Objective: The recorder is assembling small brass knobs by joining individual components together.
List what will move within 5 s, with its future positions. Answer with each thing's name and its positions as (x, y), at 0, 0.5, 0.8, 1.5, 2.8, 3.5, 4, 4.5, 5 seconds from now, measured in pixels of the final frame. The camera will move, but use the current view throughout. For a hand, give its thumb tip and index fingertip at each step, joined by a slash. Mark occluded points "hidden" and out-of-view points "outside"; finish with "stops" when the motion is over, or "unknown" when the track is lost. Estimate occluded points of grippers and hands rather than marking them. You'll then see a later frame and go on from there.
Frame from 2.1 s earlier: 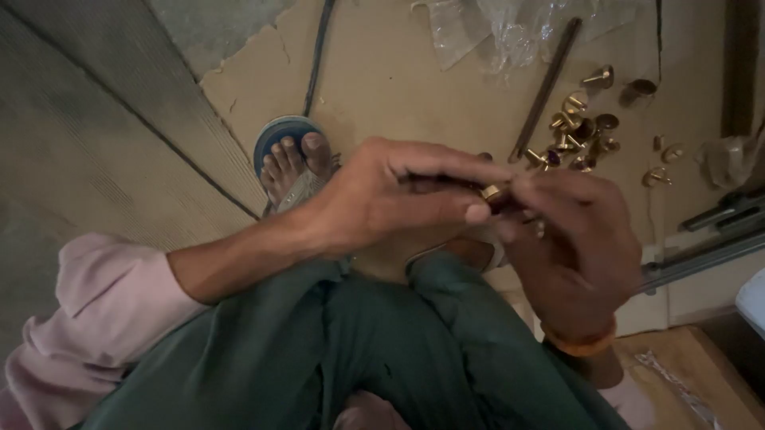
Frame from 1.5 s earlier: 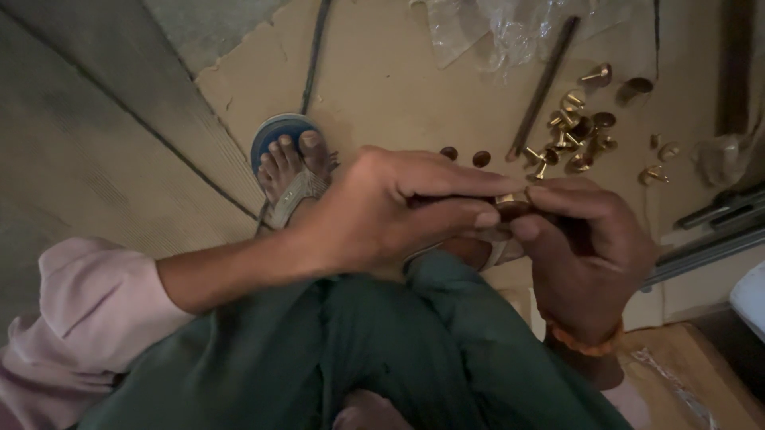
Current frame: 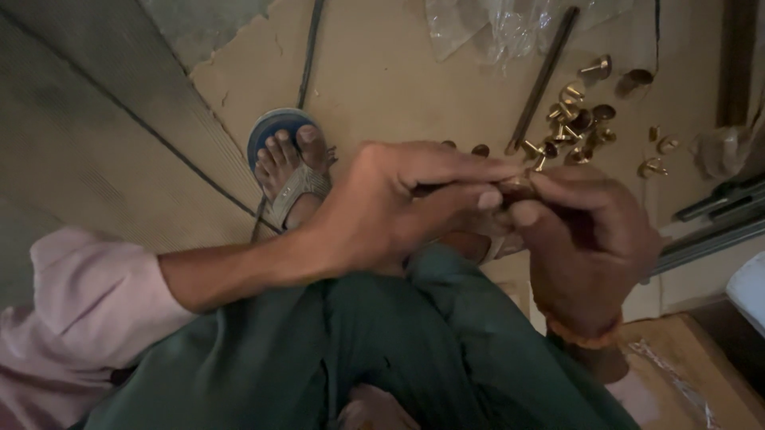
brass knob with stem: (516, 186) (510, 182) (512, 187) (503, 193) (500, 202) (493, 197) (501, 198) (503, 198) (508, 194)
dark red round cap: (516, 192) (507, 183) (512, 189) (518, 199) (515, 209) hidden hidden hidden hidden
left hand: (476, 197)/(509, 168) (470, 181)/(504, 158) (473, 188)/(507, 162) (477, 201)/(498, 179) (479, 206)/(494, 188) (467, 197)/(479, 182) (470, 208)/(483, 188) (473, 220)/(485, 195) (465, 204)/(478, 184)
right hand: (526, 207)/(541, 192) (538, 205)/(534, 172) (530, 211)/(543, 167) (534, 220)/(540, 180) (522, 226)/(530, 189) (506, 210)/(508, 188) (493, 216)/(496, 175) (489, 211)/(492, 172) (508, 215)/(500, 180)

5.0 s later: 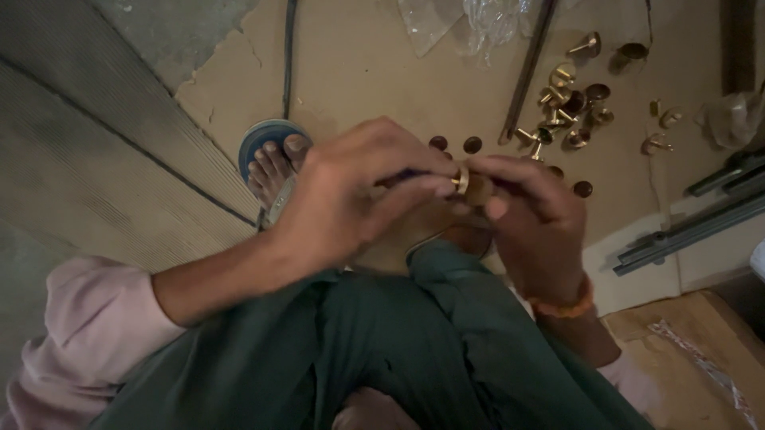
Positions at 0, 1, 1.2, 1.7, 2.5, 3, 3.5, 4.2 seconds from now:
brass knob with stem: (460, 182) (396, 129) (393, 134) (386, 126) (382, 106) stops
brass knob with stem: (535, 135) (535, 135) (534, 145) (546, 138) (474, 186) (477, 185) (483, 191) (498, 194)
dark red round cap: hidden hidden hidden hidden hidden (488, 199) (494, 197) (506, 201)
left hand: (437, 194)/(447, 172) (387, 140)/(398, 120) (383, 135)/(392, 122) (382, 123)/(379, 111) (448, 179)/(465, 174) (447, 179)/(467, 177) (456, 179)/(478, 187) (468, 212)/(492, 183)
right hand: (490, 201)/(480, 164) (527, 167)/(534, 151) (537, 159)/(545, 140) (542, 159)/(538, 136) (488, 204)/(510, 173) (485, 211)/(514, 175) (480, 207)/(508, 174) (490, 213)/(523, 179)

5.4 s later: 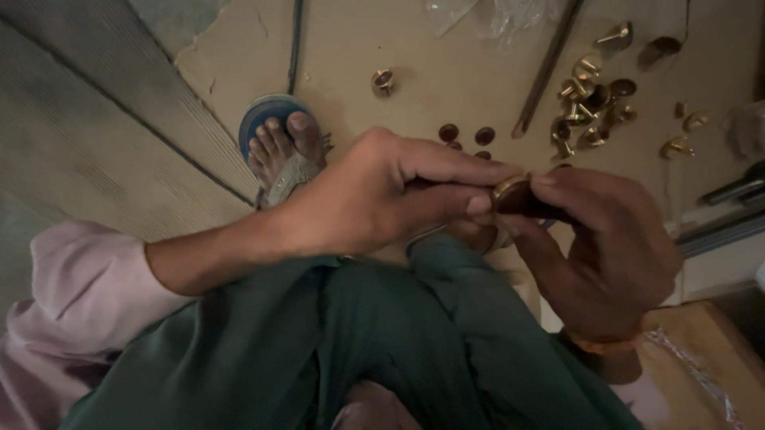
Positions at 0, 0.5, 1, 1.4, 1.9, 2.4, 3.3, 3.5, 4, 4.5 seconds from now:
brass knob with stem: (509, 190) (504, 200) (514, 212) (516, 212) (511, 207) (503, 197) (508, 123) (495, 127) (449, 168) (422, 123)
dark red round cap: (515, 198) (508, 209) (521, 222) (524, 221) (517, 216) (507, 207) (513, 129) (504, 137) (512, 118) (517, 106)
left hand: (470, 209)/(512, 178) (472, 216)/(504, 187) (475, 229)/(513, 198) (482, 229)/(515, 203) (476, 222)/(502, 196) (477, 204)/(503, 185) (480, 125)/(503, 110) (476, 140)/(493, 113) (437, 175)/(447, 156) (411, 126)/(414, 110)
right hand: (509, 220)/(553, 179) (509, 215)/(535, 195) (534, 231)/(549, 204) (538, 234)/(568, 201) (531, 228)/(555, 217) (520, 209)/(540, 196) (500, 142)/(531, 125) (496, 147)/(523, 130) (446, 184)/(475, 164) (511, 111)/(531, 93)

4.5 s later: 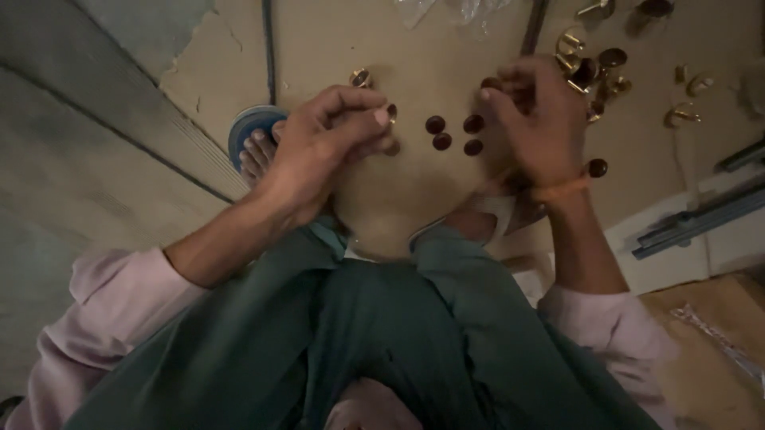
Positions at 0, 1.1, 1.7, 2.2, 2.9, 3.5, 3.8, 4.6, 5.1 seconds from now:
brass knob with stem: (390, 116) (428, 134) (436, 142) (446, 160) (451, 174) (437, 149) (440, 144) (397, 115) (422, 130)
dark red round cap: (491, 87) (438, 84) stops
dark red round cap: (435, 124) (462, 147) (439, 150) (448, 164) (451, 180) (440, 155) (445, 149) (405, 103) (405, 103)
left hand: (375, 119)/(382, 104) (395, 137)/(426, 110) (408, 153)/(440, 121) (418, 172)/(449, 142) (411, 190)/(435, 162) (413, 162)/(440, 131) (417, 156)/(440, 123) (379, 124)/(397, 95) (392, 136)/(420, 107)
right hand: (487, 93)/(505, 73) (473, 159)/(489, 129) (444, 169)/(458, 128) (449, 179)/(474, 152) (448, 193)/(486, 165) (438, 175)/(461, 140) (447, 162)/(464, 127) (450, 162)/(437, 137) (446, 168)/(446, 133)

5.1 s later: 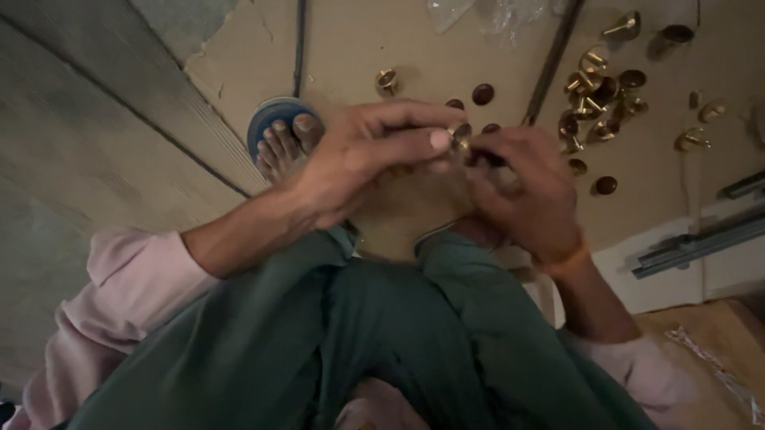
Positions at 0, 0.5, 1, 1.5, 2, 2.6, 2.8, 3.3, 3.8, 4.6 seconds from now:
brass knob with stem: (459, 137) (471, 152) (472, 159) (475, 166) (468, 185) (478, 193) (480, 193) (478, 184) (476, 182) (441, 136)
dark red round cap: (476, 155) (478, 160) (479, 168) (483, 172) (478, 189) (486, 202) (488, 202) (488, 190) (485, 189) (466, 162)
left hand: (431, 141)/(456, 115) (448, 161)/(476, 136) (449, 173)/(479, 140) (447, 175)/(475, 149) (452, 169)/(480, 167) (454, 204)/(487, 176) (452, 205)/(481, 177) (449, 201)/(474, 173) (452, 192)/(478, 172) (426, 151)/(440, 123)
right hand: (470, 176)/(476, 142) (475, 173)/(495, 141) (482, 183)/(496, 158) (480, 191)/(501, 159) (477, 204)/(484, 168) (488, 219)/(502, 183) (487, 217)/(508, 185) (480, 210)/(507, 173) (481, 209)/(499, 164) (464, 174)/(476, 156)

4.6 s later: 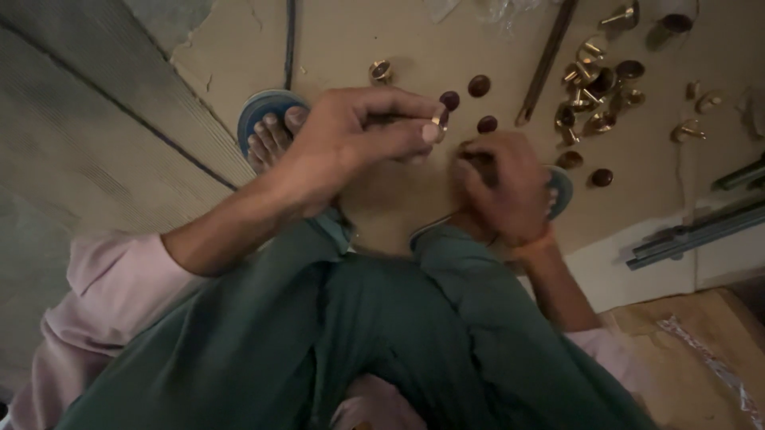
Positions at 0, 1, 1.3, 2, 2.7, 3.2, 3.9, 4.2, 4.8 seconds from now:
brass knob with stem: (439, 123) (457, 142) (463, 150) (470, 160) (474, 175) (482, 178) (485, 180) (487, 174) (495, 182)
dark red round cap: (464, 150) hidden hidden hidden (457, 131) stops
dark red round cap: hidden (486, 151) (483, 157) (478, 169) (482, 183) (487, 188) (488, 187) (489, 176) (498, 178)
left hand: (423, 139)/(438, 110) (429, 153)/(457, 127) (434, 161)/(467, 130) (443, 174)/(478, 147) (448, 196)/(477, 160) (456, 201)/(495, 158) (457, 198)/(490, 165) (463, 186)/(492, 168) (465, 164)/(494, 172)
right hand: (462, 163)/(474, 144) (477, 154)/(494, 141) (474, 166)/(486, 138) (481, 185)/(504, 154) (475, 198)/(508, 163) (488, 207)/(527, 167) (503, 209)/(517, 183) (512, 193)/(520, 171) (537, 180)/(529, 165)

